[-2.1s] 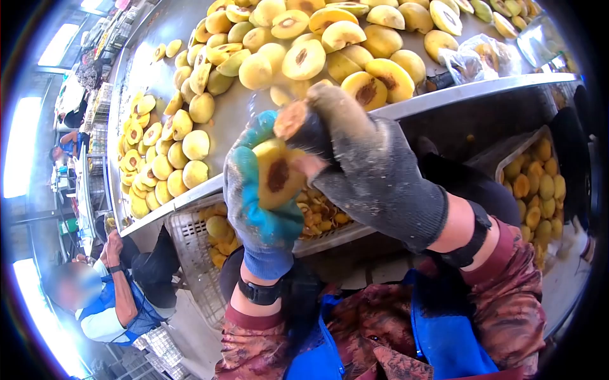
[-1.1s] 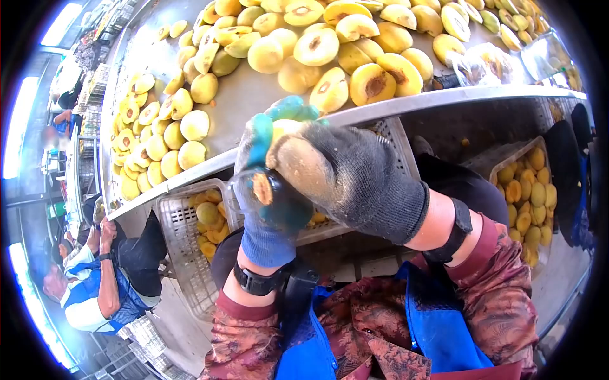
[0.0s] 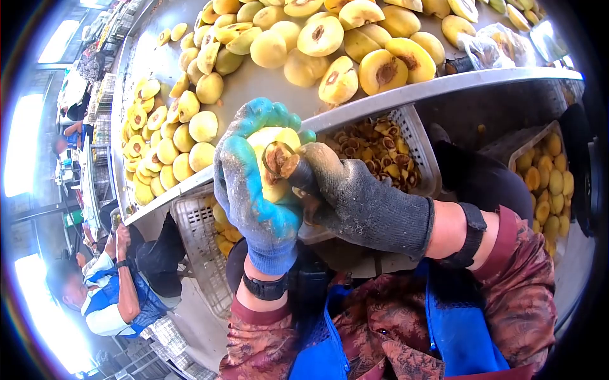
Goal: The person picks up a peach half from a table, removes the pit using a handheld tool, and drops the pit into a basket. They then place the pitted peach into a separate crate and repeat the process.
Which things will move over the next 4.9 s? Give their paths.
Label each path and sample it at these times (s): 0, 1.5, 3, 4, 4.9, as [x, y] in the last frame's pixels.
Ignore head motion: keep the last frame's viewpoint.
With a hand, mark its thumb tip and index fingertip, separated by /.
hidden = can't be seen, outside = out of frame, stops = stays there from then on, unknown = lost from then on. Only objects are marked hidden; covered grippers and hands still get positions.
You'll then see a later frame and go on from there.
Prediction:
black-handled pitting tool: [299, 173] [333, 190] [325, 195] [347, 198] [317, 140]
yellow peach half: [272, 161] [330, 157] [303, 141] hidden hidden
yellow peach half: [268, 49] [268, 49] [268, 49] [282, 34] [285, 137]
left hand: [245, 150]/[253, 115] [311, 126]/[328, 120] [245, 114]/[306, 91] [284, 40]/[252, 30] [235, 118]/[266, 91]
right hand: [302, 202]/[293, 152] [329, 230]/[313, 195] [327, 211]/[310, 172] [371, 195]/[358, 182] [322, 163]/[321, 138]

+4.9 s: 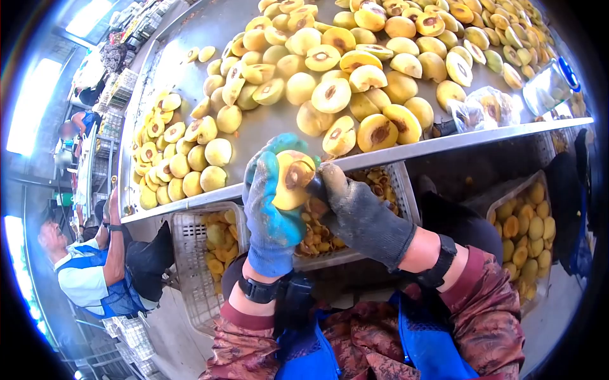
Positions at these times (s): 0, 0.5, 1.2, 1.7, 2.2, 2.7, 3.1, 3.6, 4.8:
black-handled pitting tool: [317, 184] [311, 198] [314, 207] [323, 217] [327, 224] [329, 229] [324, 236] [307, 231] hidden
yellow peach half: [293, 179] [296, 187] [309, 184] [325, 190] [331, 197] [333, 201] [320, 204] [304, 195] [186, 241]
left hand: [260, 159]/[284, 140] [281, 176]/[287, 151] [290, 170]/[300, 153] [308, 173]/[322, 157] [325, 176]/[332, 167] [331, 181]/[339, 176] [324, 190]/[335, 173] [275, 171]/[318, 155] [173, 221]/[160, 204]
right hand: [318, 202]/[320, 183] [313, 224]/[308, 189] [315, 229]/[308, 200] [321, 244]/[314, 216] [323, 254]/[312, 223] [321, 261]/[314, 236] [317, 264]/[327, 265] [302, 264]/[307, 258] [343, 209]/[343, 204]

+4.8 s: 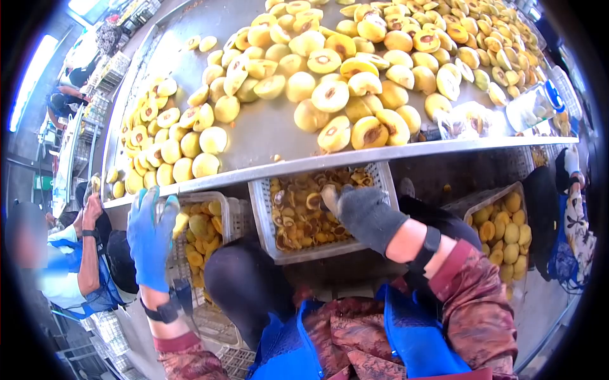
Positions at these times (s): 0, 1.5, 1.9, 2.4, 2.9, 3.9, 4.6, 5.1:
black-handled pitting tool: hidden [312, 185] [304, 161] [299, 174] [298, 181] [299, 208] [308, 219] [301, 206]
yellow peach half: [330, 96] [266, 174] [283, 158] [276, 164] [282, 169] [304, 178] [306, 190] [305, 173]
left hand: [167, 203]/[154, 185] [255, 158]/[259, 138] [239, 142]/[263, 130] [255, 145]/[273, 132] [258, 150]/[274, 135] [291, 159]/[303, 154] [290, 172]/[311, 163] [282, 148]/[306, 143]
right hand: [335, 200]/[335, 196] [325, 191]/[325, 181] [300, 182]/[306, 158] [302, 182]/[304, 174] [297, 201]/[301, 181] [295, 235]/[290, 217] [305, 246]/[308, 246] [307, 221]/[308, 200]

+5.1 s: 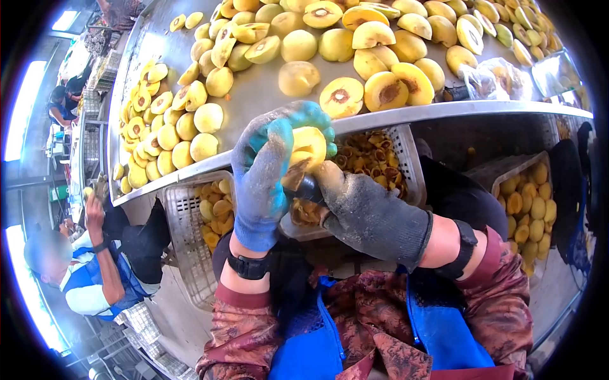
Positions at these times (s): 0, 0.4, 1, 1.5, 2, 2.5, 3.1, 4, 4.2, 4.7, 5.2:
black-handled pitting tool: [306, 188] [315, 185] [325, 181] [338, 177] [354, 172] [342, 131] [316, 143] [315, 171] [319, 180] [319, 182] [323, 191]
yellow peach half: [305, 149] [286, 169] hidden hidden hidden hidden hidden hidden hidden hidden hidden
yellow peach half: [342, 98] [342, 98] [342, 98] [342, 98] [336, 93] [307, 104] [285, 135] [301, 149] [311, 153] [317, 148] [325, 156]
left hand: [269, 122]/[305, 110] [265, 131]/[277, 128] [290, 199]/[285, 169] [317, 126]/[310, 89] [340, 102]/[332, 73] [306, 98]/[310, 74] [241, 112]/[284, 89] [264, 128]/[295, 112] [286, 129]/[311, 117] [293, 132]/[310, 112] [308, 131]/[327, 126]
right hand: [315, 206]/[315, 181] [324, 187]/[324, 175] [341, 176]/[343, 173] [358, 182]/[356, 178] [357, 185]/[353, 164] [329, 162]/[333, 116] [316, 164]/[321, 140] [318, 198]/[310, 156] [323, 206]/[317, 170] [319, 213]/[313, 178] [316, 223]/[308, 183]

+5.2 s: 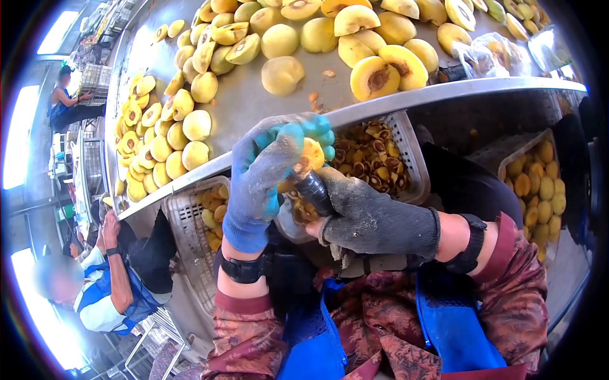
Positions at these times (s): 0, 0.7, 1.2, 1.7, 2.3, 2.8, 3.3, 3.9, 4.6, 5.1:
black-handled pitting tool: [313, 192] [311, 203] [315, 212] [311, 218] [314, 210] [296, 217] [294, 208] [308, 155] [293, 205] [319, 197]
yellow peach half: [308, 156] [301, 164] [300, 173] [286, 178] [278, 172] [289, 178] [278, 165] [276, 156] [235, 194] [233, 204]
left hand: [284, 131]/[309, 122] [274, 137]/[313, 128] [318, 163]/[329, 153] [304, 174]/[319, 153] [304, 159]/[313, 146] [277, 147]/[302, 138] [222, 135]/[293, 115] [231, 118]/[278, 110] [195, 168]/[233, 144] [213, 184]/[223, 165]
right hand: [308, 227]/[298, 185] [307, 249]/[317, 241] [311, 255]/[306, 233] [309, 263]/[314, 243] [312, 250]/[300, 217] [299, 260]/[300, 246] [296, 253]/[295, 240] [316, 169]/[318, 159] [306, 221]/[303, 196] [351, 175]/[338, 162]

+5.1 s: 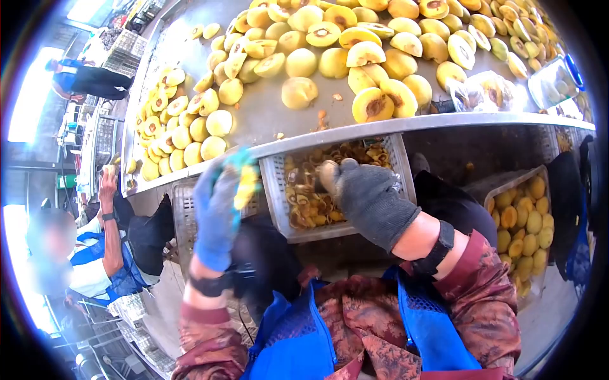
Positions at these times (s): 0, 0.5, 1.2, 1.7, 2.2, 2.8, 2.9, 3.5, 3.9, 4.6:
black-handled pitting tool: [313, 196] [331, 195] [323, 120] [312, 142] [302, 153] [298, 171] [301, 177] [309, 191] [310, 188] [310, 201]
yellow peach half: [299, 92] [300, 90] [297, 126] [280, 139] [282, 145] [285, 155] [287, 157] [303, 165] [310, 158] [314, 174]
left hand: [233, 168]/[242, 156] [310, 91]/[286, 73] [293, 129]/[294, 100] [237, 111]/[281, 101] [244, 120]/[277, 104] [253, 129]/[286, 115] [258, 128]/[293, 118] [284, 133]/[312, 134] [291, 134]/[311, 128] [313, 159]/[327, 153]
right hand: [342, 182]/[333, 169] [344, 194]/[341, 191] [297, 151]/[320, 96] [298, 168]/[301, 129] [306, 167]/[306, 146] [302, 193]/[297, 157] [301, 199]/[298, 165] [301, 220]/[295, 187] [305, 213]/[299, 177] [304, 230]/[308, 222]

